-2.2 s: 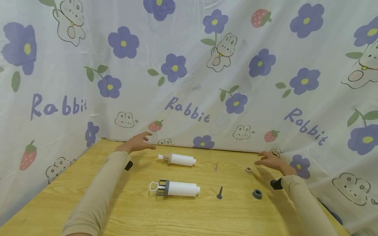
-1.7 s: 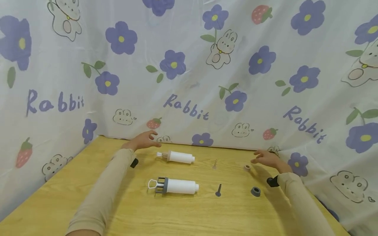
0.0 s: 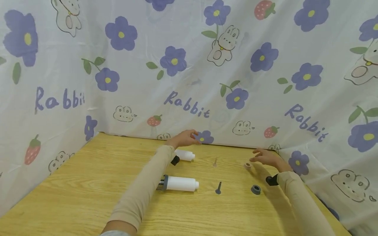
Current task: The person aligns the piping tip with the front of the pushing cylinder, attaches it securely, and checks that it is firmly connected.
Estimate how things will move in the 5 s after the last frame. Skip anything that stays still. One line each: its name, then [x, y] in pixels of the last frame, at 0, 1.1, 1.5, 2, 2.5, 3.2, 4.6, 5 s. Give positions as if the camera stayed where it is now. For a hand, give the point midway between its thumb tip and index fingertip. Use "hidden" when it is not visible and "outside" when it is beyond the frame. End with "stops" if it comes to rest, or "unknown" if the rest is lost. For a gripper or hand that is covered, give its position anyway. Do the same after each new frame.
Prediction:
thin beige piping tip: [215, 163] [215, 163] [216, 166] [215, 165] [216, 165] [215, 153] [227, 144] [229, 146]
small beige coupler ring: [247, 165] [247, 165] [247, 166] [246, 164] [247, 164] [247, 154] [230, 145] [229, 146]
left hand: [195, 139] [213, 154] [213, 158] [209, 162] [211, 161] [206, 151] [223, 144] [225, 143]
right hand: [245, 156] [242, 158] [240, 160] [240, 163] [240, 164] [238, 152] [223, 145] [223, 145]

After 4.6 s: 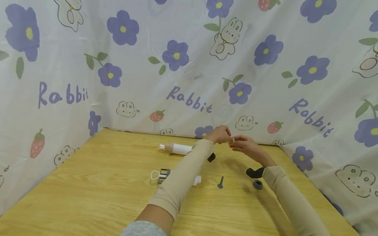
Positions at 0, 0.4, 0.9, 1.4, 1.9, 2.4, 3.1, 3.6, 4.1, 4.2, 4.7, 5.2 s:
white piping cylinder with beige collar: [180, 149] [180, 149] [180, 149] [180, 149] [180, 149] [180, 149] [179, 149] [187, 135] [190, 134] [191, 135] [190, 136] [192, 138]
small beige coupler ring: [232, 140] [232, 141] [235, 139] [234, 138] [235, 139] [233, 139] [232, 141] [230, 142] [224, 140] [221, 140] [215, 140] [216, 141]
left hand: [226, 139] [227, 138] [216, 133] [192, 128] [179, 133] [172, 144] [171, 147] [177, 134] [183, 134] [184, 134] [186, 137] [188, 138]
right hand: [226, 140] [225, 140] [228, 139] [227, 138] [229, 138] [227, 138] [225, 142] [224, 142] [217, 140] [215, 139] [209, 140] [210, 141]

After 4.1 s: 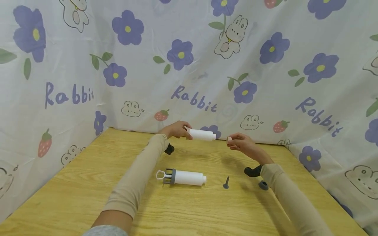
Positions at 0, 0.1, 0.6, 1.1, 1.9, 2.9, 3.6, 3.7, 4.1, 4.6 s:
white piping cylinder with beige collar: [198, 134] [200, 135] [199, 137] [201, 138] [203, 138] [205, 138] [203, 139] stops
small beige coupler ring: [229, 140] [227, 139] [220, 139] [221, 141] [222, 142] [224, 141] [222, 140] [223, 141] [222, 142] [221, 144]
left hand: [187, 133] [189, 134] [191, 136] [193, 137] [194, 138] [196, 138] [194, 138] stops
right hand: [222, 140] [220, 139] [214, 140] [215, 140] [215, 141] [218, 140] [217, 138] [215, 139] [214, 140] [214, 142]

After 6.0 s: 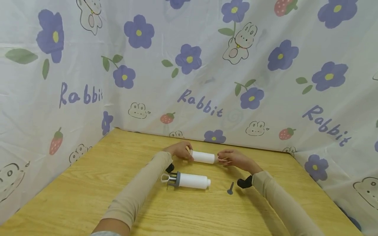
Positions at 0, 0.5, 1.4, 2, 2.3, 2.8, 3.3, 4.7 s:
left hand: [188, 155] [188, 154] [181, 145] [200, 157] [210, 161] [220, 168] [227, 178] [226, 187]
right hand: [213, 155] [216, 153] [253, 156] [259, 175] [258, 176] [258, 179] [257, 182] [253, 189]

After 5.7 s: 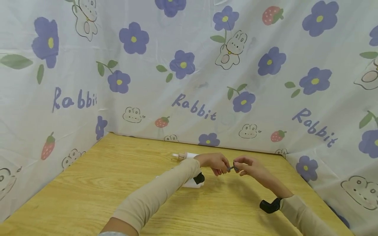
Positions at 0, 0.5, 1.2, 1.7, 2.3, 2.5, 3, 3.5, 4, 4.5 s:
white piping cylinder with gray collar: [190, 184] [190, 184] [190, 184] [190, 184] [190, 184] [190, 184] [178, 181] [185, 175] [193, 172] [196, 172]
thin gray piping tip: [230, 168] [230, 168] [232, 169] [235, 169] [236, 170] [236, 170] [234, 171] [230, 174] [224, 174] [226, 175]
gray coupler ring: [236, 167] [233, 169] [232, 168] [233, 168] [234, 169] [234, 169] [232, 171] [228, 173] [221, 173] [219, 175]
left hand: [222, 170] [223, 170] [226, 159] [218, 163] [192, 166] [185, 170] [175, 176] [180, 171] [188, 167] [192, 169]
right hand: [229, 162] [226, 164] [226, 163] [227, 162] [228, 164] [228, 164] [225, 167] [221, 168] [215, 169] [213, 171]

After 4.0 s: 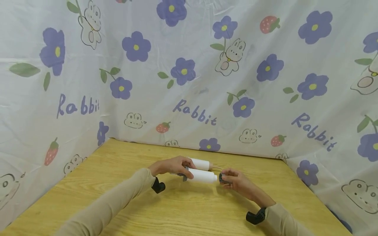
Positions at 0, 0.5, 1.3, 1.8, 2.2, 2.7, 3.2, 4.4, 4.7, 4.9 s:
thin gray piping tip: [225, 179] [227, 179] [230, 180] [230, 179] [231, 181] [229, 177] [233, 179] [231, 177] [228, 179] [228, 180]
left hand: [189, 172] [193, 174] [196, 173] [198, 172] [197, 174] [197, 171] [198, 173] [195, 173] stops

